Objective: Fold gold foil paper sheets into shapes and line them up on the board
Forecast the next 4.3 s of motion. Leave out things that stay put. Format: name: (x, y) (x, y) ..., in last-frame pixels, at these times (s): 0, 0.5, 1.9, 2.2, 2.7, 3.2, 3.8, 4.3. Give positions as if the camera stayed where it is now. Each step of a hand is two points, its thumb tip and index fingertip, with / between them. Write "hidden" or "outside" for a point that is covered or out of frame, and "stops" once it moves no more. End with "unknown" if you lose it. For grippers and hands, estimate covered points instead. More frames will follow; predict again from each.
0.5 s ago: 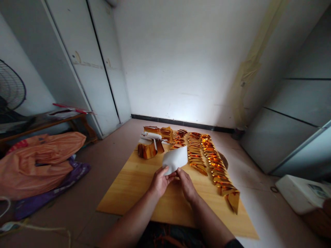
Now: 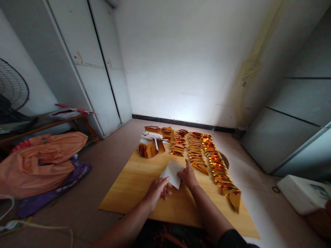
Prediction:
gold foil sheet with white back: (173, 174) (172, 182) (173, 181) (173, 175) stops
left hand: (170, 177)/(170, 187) (168, 178)/(168, 173) (164, 190)/(174, 181) (162, 189)/(171, 174) (167, 173)/(168, 169) (167, 171)/(166, 163) (168, 170)/(167, 163) (164, 171)/(164, 161)
right hand: (179, 173)/(183, 161) (181, 179)/(178, 168) (183, 190)/(178, 184) (181, 177)/(179, 178) (181, 173)/(181, 170) (179, 171)/(180, 168) (179, 171)/(179, 172) (179, 171)/(179, 173)

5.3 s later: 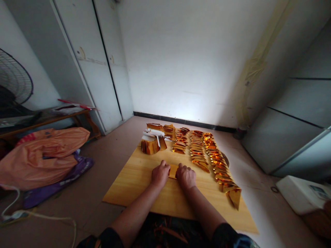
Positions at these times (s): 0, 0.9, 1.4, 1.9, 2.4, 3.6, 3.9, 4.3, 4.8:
left hand: (167, 170)/(169, 173) (169, 177)/(169, 171) (165, 177)/(169, 169) stops
right hand: (180, 169)/(180, 170) (174, 176)/(177, 175) (189, 175)/(187, 177) (202, 176)/(197, 171) (203, 175)/(199, 170) (200, 177)/(198, 177) (195, 178)/(191, 176) (171, 181)/(170, 181) (173, 179)/(173, 180)

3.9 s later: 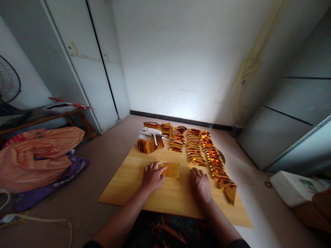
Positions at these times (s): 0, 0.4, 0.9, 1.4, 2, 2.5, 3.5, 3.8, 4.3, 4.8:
left hand: (162, 176)/(167, 168) (163, 176)/(167, 168) (163, 177)/(166, 168) (165, 178)/(166, 168) (163, 174)/(166, 168) (159, 174)/(167, 168) (166, 175)/(167, 169) (166, 179)/(167, 169) (165, 167)/(165, 168) (166, 165)/(163, 167)
right hand: (192, 176)/(188, 174) (169, 180)/(168, 179) (170, 177)/(170, 179) stops

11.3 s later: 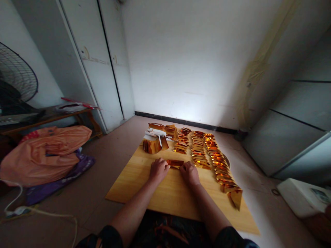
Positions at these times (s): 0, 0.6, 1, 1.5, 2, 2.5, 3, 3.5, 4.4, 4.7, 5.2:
left hand: (168, 166)/(167, 167) (168, 165)/(166, 165) (168, 165)/(166, 165) (169, 165)/(168, 166) (169, 163)/(168, 164) (169, 165)/(168, 165) (164, 165)/(168, 165) (166, 167)/(169, 164) (168, 169)/(169, 157) (167, 170)/(170, 166) (163, 168)/(170, 168)
right hand: (182, 166)/(182, 170) (181, 166)/(182, 168) (181, 166)/(182, 167) (180, 166)/(178, 167) (176, 166)/(180, 166) (178, 167)/(180, 166) (183, 168)/(180, 167) (182, 170)/(180, 168) (183, 171)/(182, 159) (184, 171)/(179, 169) (183, 170)/(179, 170)

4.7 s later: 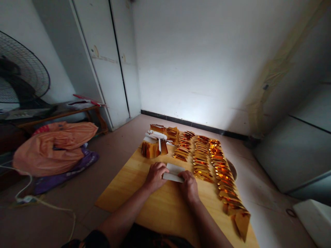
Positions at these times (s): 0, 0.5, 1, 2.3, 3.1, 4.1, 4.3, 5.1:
gold foil sheet with white back: (174, 173) (174, 173) (173, 175) stops
left hand: (165, 177)/(168, 173) (161, 174)/(169, 175) (165, 177)/(168, 178) (169, 178)/(170, 177) (170, 178)/(169, 180) (171, 185)/(171, 182) (171, 185)/(170, 183) (171, 181)/(171, 180)
right hand: (183, 181)/(178, 178) (182, 179)/(178, 179) (179, 183)/(178, 184) (176, 175)/(174, 174) (179, 186)/(177, 185) (181, 187)/(178, 185) (180, 184)/(178, 185) (178, 181)/(179, 183)

